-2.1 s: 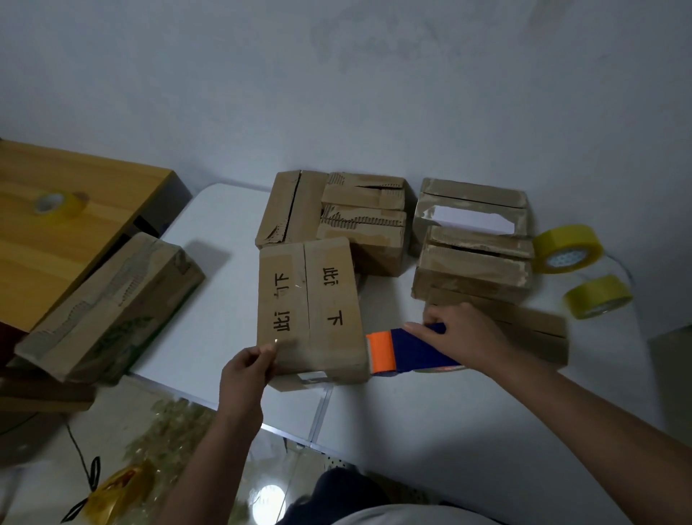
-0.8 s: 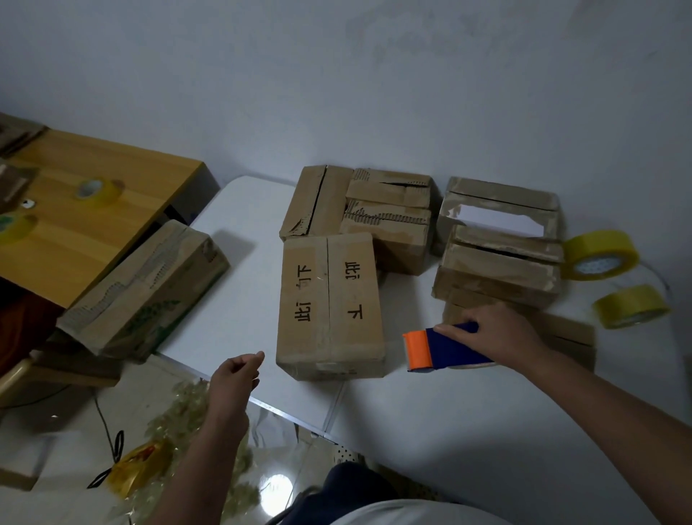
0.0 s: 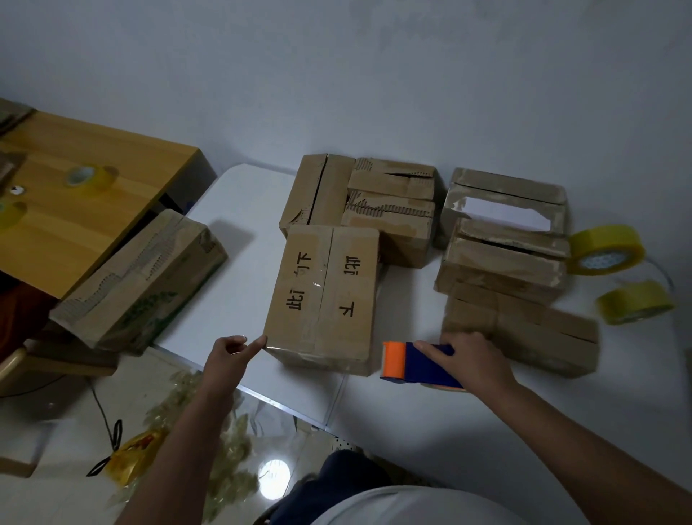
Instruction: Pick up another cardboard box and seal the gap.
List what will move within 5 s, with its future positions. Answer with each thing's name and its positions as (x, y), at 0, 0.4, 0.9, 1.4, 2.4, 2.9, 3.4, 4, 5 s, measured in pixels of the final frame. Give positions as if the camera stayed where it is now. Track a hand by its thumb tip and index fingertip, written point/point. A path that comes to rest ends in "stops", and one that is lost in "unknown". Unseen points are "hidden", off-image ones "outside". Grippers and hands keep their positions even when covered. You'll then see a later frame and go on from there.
orange and blue tape dispenser with tape roll: (422, 364) (427, 364) (432, 368) (438, 369) (421, 360) (451, 360) (452, 369) stops
left hand: (265, 336)/(249, 341) (235, 340)/(224, 342) (363, 352)/(371, 319) (363, 352)/(372, 321) (367, 352)/(371, 339) (370, 351)/(373, 336) (369, 349)/(370, 327) (352, 351)/(354, 320) (370, 368)/(363, 323)
right hand: (418, 340)/(443, 355) (422, 341)/(449, 358) (430, 346)/(457, 364) (441, 348)/(464, 365) (424, 346)/(436, 339) (456, 344)/(469, 344) (398, 344)/(394, 334) (395, 342)/(394, 342) (395, 335)/(397, 349)

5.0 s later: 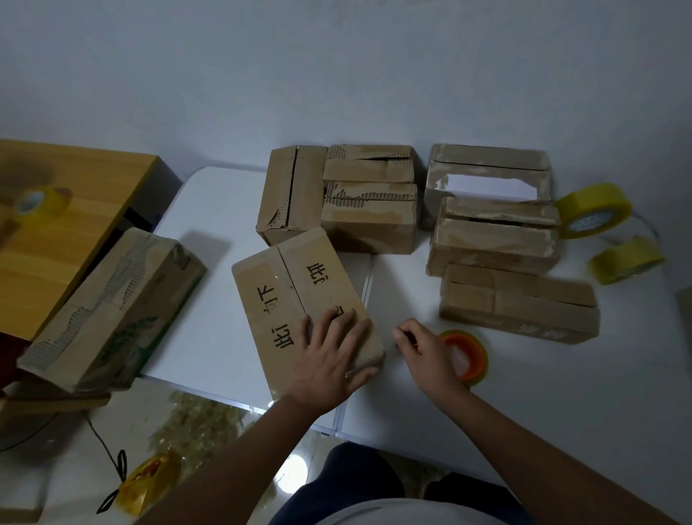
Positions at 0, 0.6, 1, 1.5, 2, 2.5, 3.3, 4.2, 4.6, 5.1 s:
left hand: (374, 369)/(360, 323) (363, 367)/(359, 320) (360, 370)/(358, 321) (360, 372)/(357, 323) (362, 387)/(367, 334) (239, 389)/(266, 392) (255, 395)/(262, 396) (267, 377)/(270, 372) (275, 411)/(264, 367) (287, 398)/(269, 333)
right hand: (395, 331)/(399, 345) (379, 328)/(380, 336) (404, 350)/(387, 334) (397, 344)/(370, 309) (377, 373)/(381, 337) (308, 389)/(303, 343) (309, 387)/(296, 338) stops

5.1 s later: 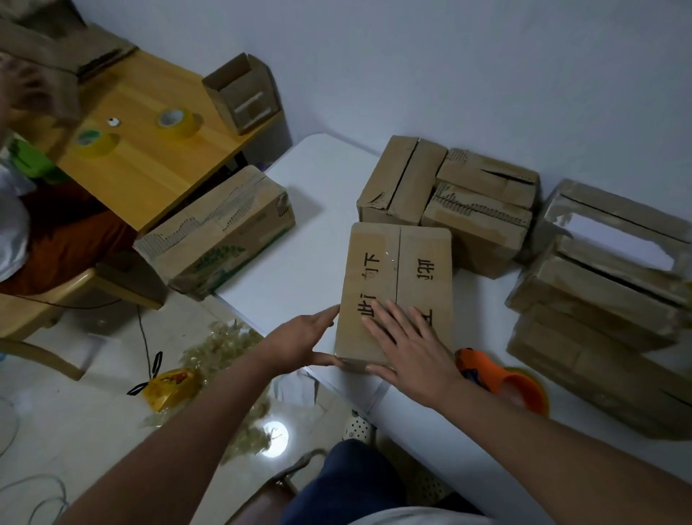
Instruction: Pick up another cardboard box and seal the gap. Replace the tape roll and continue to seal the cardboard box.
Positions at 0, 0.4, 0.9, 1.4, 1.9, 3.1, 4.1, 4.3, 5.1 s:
cardboard box with black Chinese characters: (395, 296) (395, 299) (370, 311) (350, 305) (330, 289) (281, 266) (250, 230) stops
long taped cardboard box with green print: (216, 232) (216, 232) (216, 232) (214, 226) (269, 183) (296, 154) stops
small plain cardboard box with torn corner: (401, 181) (401, 181) (401, 181) (401, 181) (401, 181) (401, 181) (397, 178) (400, 186) (396, 233)
small cardboard box with black hatched print: (476, 227) (476, 227) (476, 227) (476, 227) (476, 227) (476, 227) (476, 227) (476, 227) (481, 242)
left hand: (345, 363)/(346, 299) (321, 339)/(322, 298) (325, 326)/(321, 300) (197, 273)/(179, 240) (258, 233)/(244, 204) (263, 188)/(259, 173) (371, 231)/(390, 203) (385, 226)/(400, 192) (401, 268)/(416, 239)
right hand: (369, 363)/(370, 313) (376, 344)/(375, 302) (414, 338)/(428, 299) (359, 313)/(388, 282) (337, 277)/(368, 255) (303, 246)/(310, 242) (394, 256)/(393, 265) (435, 286)/(431, 295) (475, 388)/(497, 391)

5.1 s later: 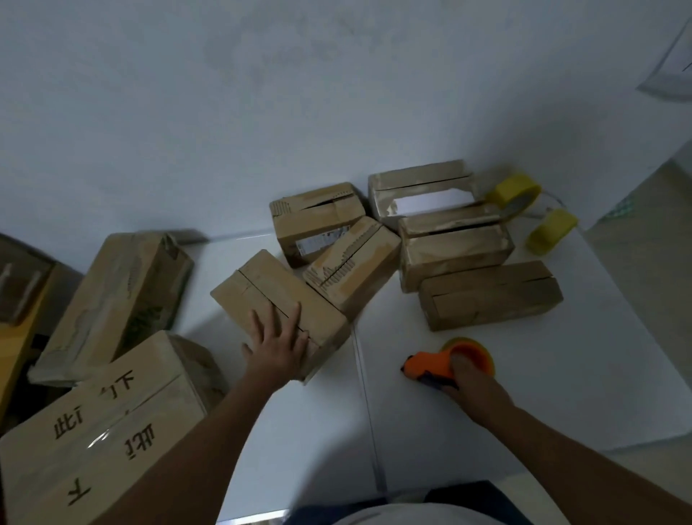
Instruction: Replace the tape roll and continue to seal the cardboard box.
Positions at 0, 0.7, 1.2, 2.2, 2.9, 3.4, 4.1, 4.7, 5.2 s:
orange and blue tape dispenser with tape roll: (448, 365) (399, 330) (397, 358) (408, 372) (433, 354) (437, 359) (438, 357) (441, 355) (443, 363)
small plain cardboard box with torn corner: (281, 312) (323, 346) (363, 374) (409, 389) stops
left hand: (310, 339)/(302, 304) (293, 317)/(279, 291) (315, 362)/(301, 338) (351, 364)/(365, 373) (382, 361)/(400, 361) (401, 368)/(407, 363) (397, 358)/(407, 359) (397, 360)/(406, 359) (401, 369)/(409, 369)
right hand: (439, 384)/(451, 369) (415, 318)/(417, 327) (396, 330)/(413, 341) (405, 348)/(418, 352) (444, 315)/(437, 346) (449, 320)/(440, 350) (457, 324)/(441, 347) (462, 323)/(441, 337) (458, 324)/(441, 346)

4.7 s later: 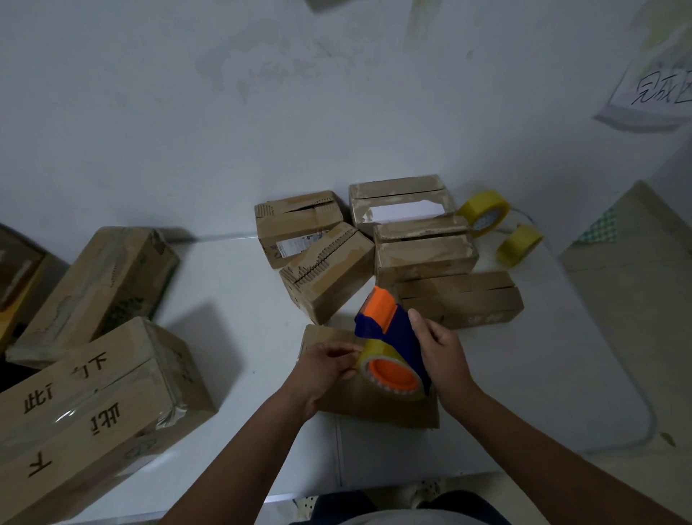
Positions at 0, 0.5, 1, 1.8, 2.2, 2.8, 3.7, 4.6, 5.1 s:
orange and blue tape dispenser with tape roll: (390, 344) (391, 352) (388, 350) (372, 366) (381, 366) stops
left hand: (355, 353)/(364, 352) (357, 360)/(365, 360) (348, 350)/(361, 348) (357, 326)/(363, 335) (371, 342)/(377, 340) (379, 338)/(387, 328) (382, 335)/(393, 327) (374, 334)/(386, 330) (375, 335)/(387, 329)
right hand: (411, 316)/(395, 331) (406, 317)/(394, 339) (404, 321)/(399, 344) (388, 343)/(377, 341) (387, 324)/(388, 350) (397, 318)/(387, 333) (403, 319)/(390, 337) (397, 317)/(389, 346) (400, 322)/(388, 342)

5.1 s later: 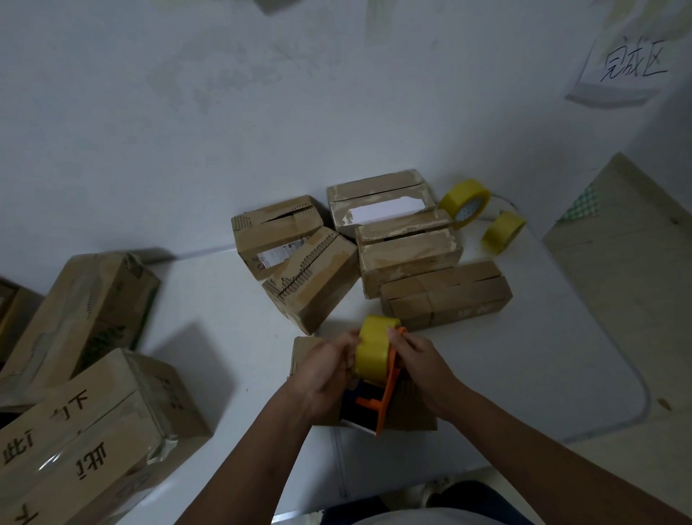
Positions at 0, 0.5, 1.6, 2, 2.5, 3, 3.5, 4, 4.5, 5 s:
orange and blue tape dispenser with tape roll: (373, 371) (370, 365) (365, 366) (356, 349) (371, 368) (390, 376) (390, 378) (390, 379) (377, 362) (389, 353)
left hand: (364, 343)/(376, 335) (357, 337)/(365, 323) (354, 342)/(351, 338) (338, 327)/(348, 319) (357, 353)/(368, 329) (362, 345)/(374, 323) (357, 366)/(364, 354) (364, 322)/(363, 333) (381, 328)/(382, 331) (390, 345)/(403, 328)
right hand: (387, 328)/(378, 348) (385, 323)/(377, 335) (381, 323)/(372, 333) (373, 327)/(359, 336) (379, 314)/(375, 336) (399, 333)/(401, 348) (397, 334)/(397, 351) (401, 332)/(397, 349) (395, 321)/(387, 330) (405, 314)/(397, 321)

